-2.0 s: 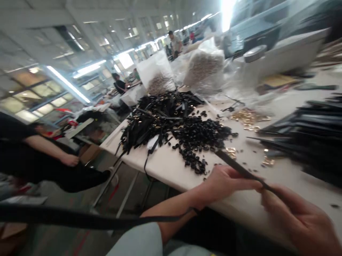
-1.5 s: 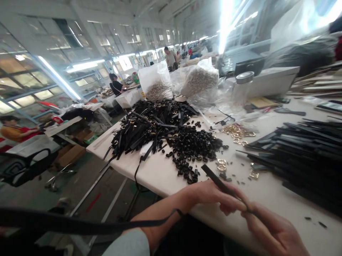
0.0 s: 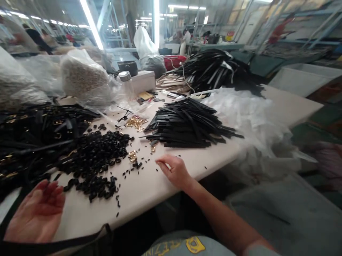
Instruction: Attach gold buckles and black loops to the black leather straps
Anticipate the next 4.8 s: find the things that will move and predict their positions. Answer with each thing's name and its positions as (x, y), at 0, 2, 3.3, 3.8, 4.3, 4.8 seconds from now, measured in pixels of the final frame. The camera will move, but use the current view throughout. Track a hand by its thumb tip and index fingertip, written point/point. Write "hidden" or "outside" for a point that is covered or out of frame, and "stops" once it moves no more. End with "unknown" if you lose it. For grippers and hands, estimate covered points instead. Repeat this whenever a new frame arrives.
black leather strap: hidden (159, 197) (158, 214) (155, 216) (160, 200) (155, 209)
left hand: (47, 186)/(48, 184) outside (148, 213)/(145, 191) (148, 211)/(149, 197) (153, 222)/(153, 226) (144, 210)/(145, 218)
right hand: (158, 162)/(155, 163) (155, 176)/(156, 165) (159, 222)/(156, 212) (160, 216)/(162, 218) (165, 201)/(167, 203) (154, 216)/(153, 206)

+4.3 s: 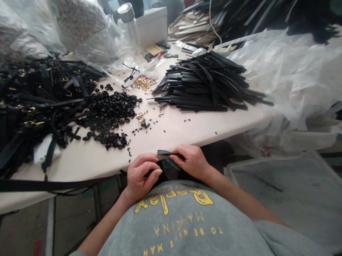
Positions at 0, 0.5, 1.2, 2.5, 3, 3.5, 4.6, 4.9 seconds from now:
black leather strap: (167, 154) (162, 160) (152, 161) (153, 154) (153, 156) (150, 157) (163, 144) (153, 133)
small black loop: hidden hidden hidden hidden hidden hidden (122, 119) (139, 133)
left hand: (160, 168)/(160, 171) (152, 159)/(153, 165) (149, 167)/(151, 172) (147, 154)/(145, 160) (143, 156)/(142, 163) (151, 152)/(152, 159) (124, 120)/(122, 123) (138, 132)/(135, 135)
right hand: (171, 155)/(173, 158) (161, 164)/(161, 158) (155, 161)/(154, 160) (155, 150)/(152, 151) (148, 162)/(149, 154) (146, 164)/(150, 157) (161, 144)/(163, 147) (153, 135)/(155, 138)

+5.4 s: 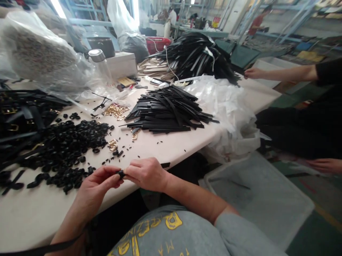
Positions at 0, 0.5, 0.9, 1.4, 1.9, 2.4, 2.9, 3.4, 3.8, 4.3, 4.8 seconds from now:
black leather strap: (126, 175) (128, 177) (126, 185) (138, 151) (136, 155) (136, 156) (134, 155) (130, 157) (134, 158) stops
small black loop: (121, 174) (124, 178) (120, 186) hidden hidden hidden hidden hidden hidden hidden hidden
gold buckle: hidden hidden hidden hidden (113, 145) (114, 147) (113, 153) (120, 160) (128, 162) (128, 164) (122, 158)
left hand: (119, 176)/(117, 172) (127, 181)/(123, 179) (115, 185)/(114, 185) (83, 165)/(83, 166) (113, 143)/(113, 141) (116, 145)/(113, 145) (114, 157)/(111, 148) (120, 160)/(115, 160) (128, 160)/(124, 161) (127, 166)/(127, 165) (118, 158)/(117, 158)
right hand: (121, 178)/(129, 176) (123, 180)/(121, 163) (126, 187)/(130, 189) (140, 153)/(147, 159) (139, 156)/(145, 162) (139, 156)/(144, 161) (138, 158)/(142, 163) (128, 164)/(132, 162) (131, 162)/(131, 161) (131, 165)/(133, 165) (134, 164)/(132, 168)

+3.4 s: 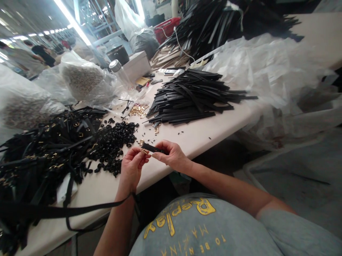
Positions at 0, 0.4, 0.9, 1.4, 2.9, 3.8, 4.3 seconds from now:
black leather strap: (153, 149) (157, 149) (158, 151) (157, 151) (153, 157) stops
gold buckle: (146, 151) (152, 153) (153, 155) (147, 150) (152, 157) stops
left hand: (145, 151)/(142, 152) (152, 151)/(149, 152) (152, 157)/(152, 155) (143, 150)/(143, 150) (152, 155)/(150, 152) (153, 156)/(150, 154) (151, 157)/(148, 156)
right hand: (152, 155)/(155, 153) (155, 153)/(155, 152) (155, 156)/(158, 156) (157, 154)/(157, 158) (157, 162)/(157, 165) stops

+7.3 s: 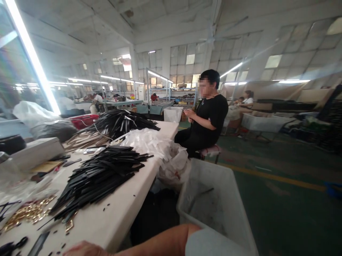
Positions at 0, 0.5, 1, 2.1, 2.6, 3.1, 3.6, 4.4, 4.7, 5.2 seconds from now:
black leather strap: hidden hidden (65, 239) (79, 210) (77, 211) (72, 218) (57, 236) (62, 241) (58, 240) (58, 245)
small black loop: hidden hidden (64, 236) (82, 212) (80, 213) (76, 219) (61, 237) (62, 241) (59, 241) (60, 245)
small black loop: hidden hidden hidden hidden outside outside (58, 250) (65, 247) (67, 245) (68, 248)

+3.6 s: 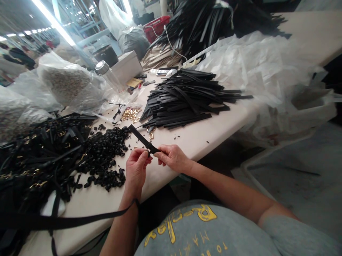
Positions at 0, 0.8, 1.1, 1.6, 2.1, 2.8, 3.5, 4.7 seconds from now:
small black loop: (148, 154) (152, 154) (153, 153) (154, 156) (153, 156) (156, 155) (154, 157) (153, 153)
left hand: (147, 151)/(145, 153) (150, 153)/(148, 153) (151, 157)/(149, 152) (152, 159)/(150, 156) (153, 159)/(151, 156) (152, 156)/(153, 155) (149, 159)/(149, 156) (151, 158)/(150, 157)
right hand: (154, 155)/(157, 160) (155, 159)/(161, 164) (155, 158)/(161, 163) (156, 160)/(162, 165) (157, 159)/(163, 164) (157, 159)/(154, 159) (157, 160)/(148, 154) (154, 157)/(153, 157)

